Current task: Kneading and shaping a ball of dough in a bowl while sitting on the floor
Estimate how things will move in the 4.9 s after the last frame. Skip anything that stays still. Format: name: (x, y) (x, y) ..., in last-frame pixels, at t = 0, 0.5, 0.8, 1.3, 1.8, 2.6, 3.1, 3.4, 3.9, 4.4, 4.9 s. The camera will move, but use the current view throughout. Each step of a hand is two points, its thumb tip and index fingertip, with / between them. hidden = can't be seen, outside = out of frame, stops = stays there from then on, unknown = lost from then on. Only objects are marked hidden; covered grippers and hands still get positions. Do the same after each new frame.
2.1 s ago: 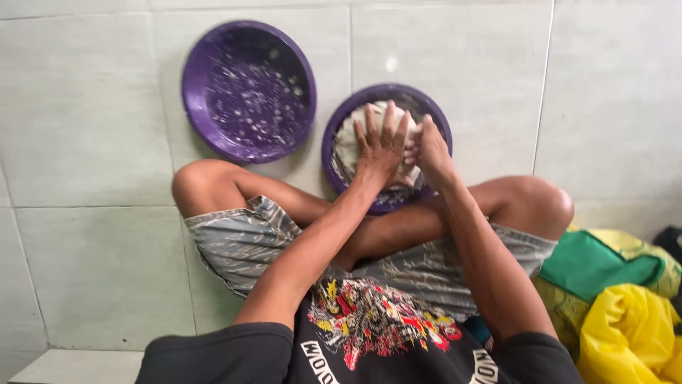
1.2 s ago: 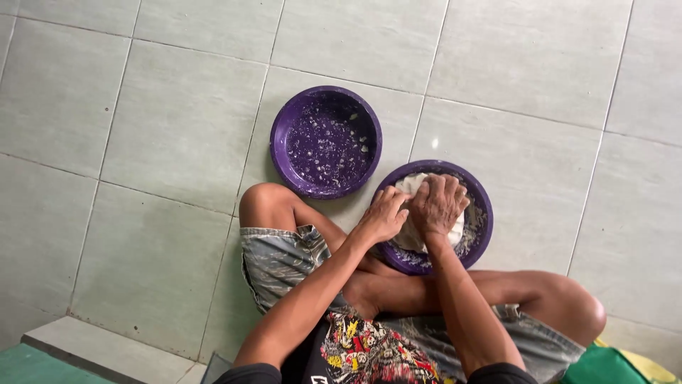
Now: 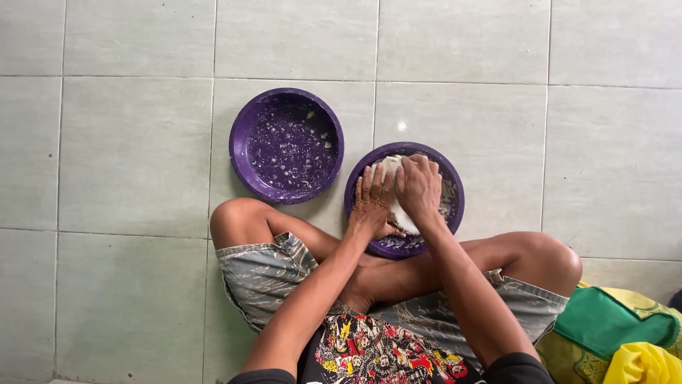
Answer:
white dough ball: (399, 195) (406, 191) (397, 195) (400, 188) (399, 193) (400, 188) (402, 189) (401, 198) (409, 203) (418, 198) (403, 190)
left hand: (398, 231)/(390, 172) (386, 224)/(388, 168) (388, 204)/(389, 169) (363, 177)/(371, 173) (405, 214)/(384, 218) (403, 222)/(392, 216) (400, 207)/(393, 210) (401, 226)/(388, 233) (397, 189)/(393, 179) (423, 199)/(426, 177) (367, 173)/(385, 156)
right hand: (400, 170)/(402, 164) (398, 196)/(399, 183) (417, 180)/(416, 165) (387, 162)/(386, 184) (427, 173)/(418, 195) (383, 155)/(405, 151) (399, 199)/(398, 188) (401, 218)/(402, 201) (405, 212)/(429, 197) (438, 188)/(434, 173) (383, 192)/(416, 163)

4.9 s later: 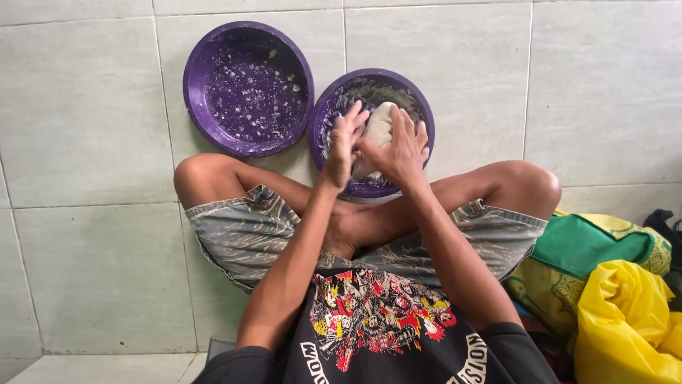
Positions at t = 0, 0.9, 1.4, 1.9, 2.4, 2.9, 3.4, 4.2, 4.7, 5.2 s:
white dough ball: (380, 137) (392, 139) (391, 150) (393, 130) (370, 109) (375, 128) (373, 118) (371, 133) (366, 133) (373, 118)
left hand: (337, 118)/(358, 100) (331, 145)/(344, 132) (325, 148)/(313, 119) (319, 144)/(304, 118) (321, 145)/(309, 118) (358, 94)/(362, 79) (362, 125)/(367, 103) (368, 114)/(373, 95) (359, 115)/(356, 91) (325, 118)/(304, 100)
right hand: (359, 140)/(392, 107) (360, 148)/(391, 104) (391, 169)/(382, 125) (397, 152)/(392, 101) (370, 142)/(368, 102) (374, 157)/(369, 139) (376, 111)/(376, 95) (389, 111)/(383, 111) (384, 104)/(383, 102) (341, 113)/(363, 86)

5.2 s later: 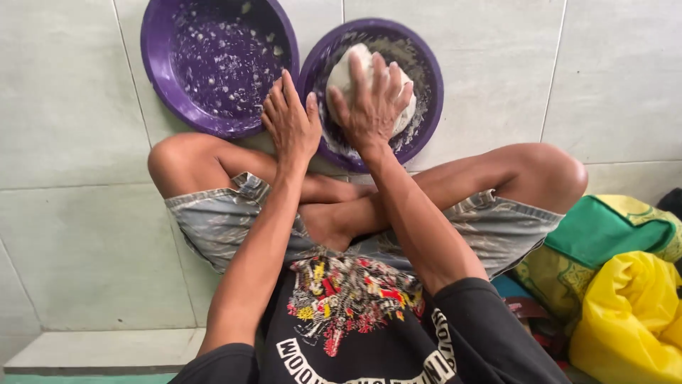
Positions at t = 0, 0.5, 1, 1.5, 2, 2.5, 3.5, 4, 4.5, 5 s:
white dough ball: (369, 93) (377, 79) (382, 87) (388, 95) (394, 90) (396, 98) (388, 96) (386, 103) (396, 99) (385, 104)
left hand: (311, 94)/(284, 72) (377, 70)/(379, 40) (374, 82)/(377, 56) (313, 103)/(291, 71) (393, 75)/(397, 52) (389, 68)/(394, 56) (376, 63)/(372, 75) (366, 89)/(362, 56) (365, 88)/(367, 61) (386, 125)/(394, 85)
right hand: (330, 88)/(356, 53) (395, 63)/(389, 56) (402, 75)/(398, 69) (383, 74)/(398, 60) (404, 72)/(406, 64) (408, 71)/(412, 55) (399, 92)/(400, 92) (391, 81)/(397, 64) (383, 82)/(392, 60) (416, 104)/(412, 86)

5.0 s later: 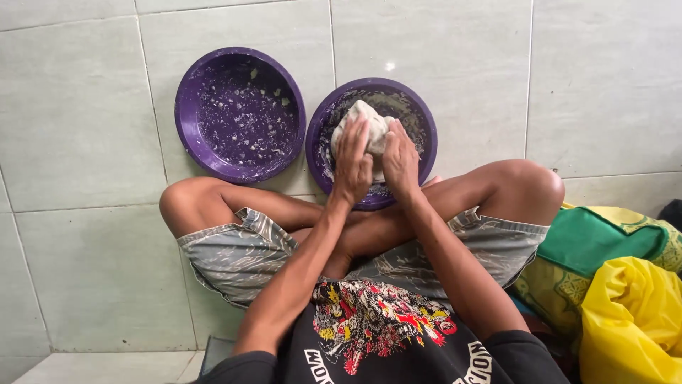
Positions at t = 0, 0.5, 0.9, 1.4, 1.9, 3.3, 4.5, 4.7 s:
white dough ball: (364, 137) (369, 150) (368, 158) (380, 153) (367, 142) (371, 141) (365, 146) (361, 152)
left hand: (367, 154)/(370, 120) (372, 188)/(385, 168) (335, 165)/(355, 157) (368, 144)/(366, 122) (358, 127)/(360, 120) (383, 177)/(354, 107) (352, 176)/(352, 111) (341, 146)/(365, 113)
right hand: (391, 135)/(388, 120) (354, 124)/(354, 125) (362, 178)/(364, 155) (405, 141)/(399, 122) (386, 100)/(383, 92) (393, 148)/(399, 155) (394, 123)/(392, 116) (373, 127)/(368, 131)

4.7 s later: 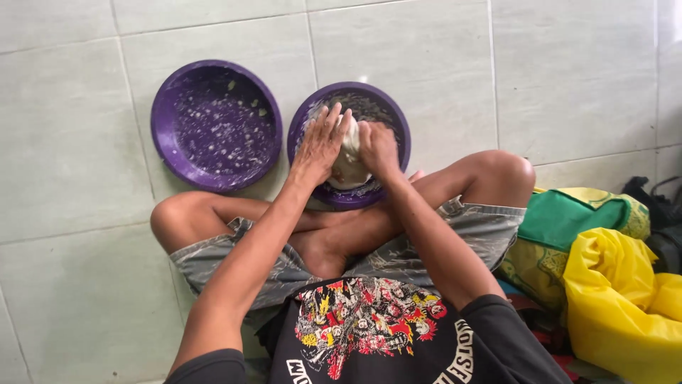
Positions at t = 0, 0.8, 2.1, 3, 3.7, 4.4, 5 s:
left hand: (327, 146)/(349, 112) (355, 183)/(344, 125) (355, 172)/(352, 126) (345, 190)/(331, 128) (323, 135)/(328, 119) (347, 117)/(342, 126) (315, 143)/(319, 120)
right hand: (357, 127)/(352, 131) (363, 124)/(370, 107) (351, 138)/(362, 120) (349, 126)/(357, 108) (340, 128)/(338, 118) (373, 111)/(367, 106) (338, 129)/(344, 107)

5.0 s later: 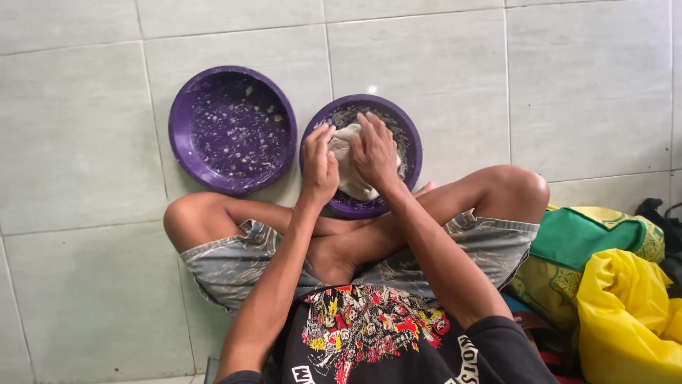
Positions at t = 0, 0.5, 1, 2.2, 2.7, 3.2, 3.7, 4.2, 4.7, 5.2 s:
white dough ball: (357, 162) (367, 158) (367, 157) (361, 156) (365, 151) (360, 162) (357, 155) (358, 149) (359, 145) (354, 153)
left hand: (329, 151)/(334, 128) (358, 192)/(342, 140) (356, 183)/(342, 141) (369, 195)/(349, 134) (374, 180)/(367, 117) (370, 182)/(355, 132) (360, 171)/(349, 136) (354, 153)/(343, 127) (353, 127)/(358, 113) (315, 157)/(293, 136)
right hand: (352, 137)/(359, 116) (358, 181)/(362, 157) (343, 177)/(349, 147) (387, 131)/(382, 127) (388, 131)/(382, 136) (395, 144)/(388, 132) (362, 152)/(362, 144) (359, 134)/(361, 121) (368, 119)/(366, 118) (338, 150)/(347, 124)

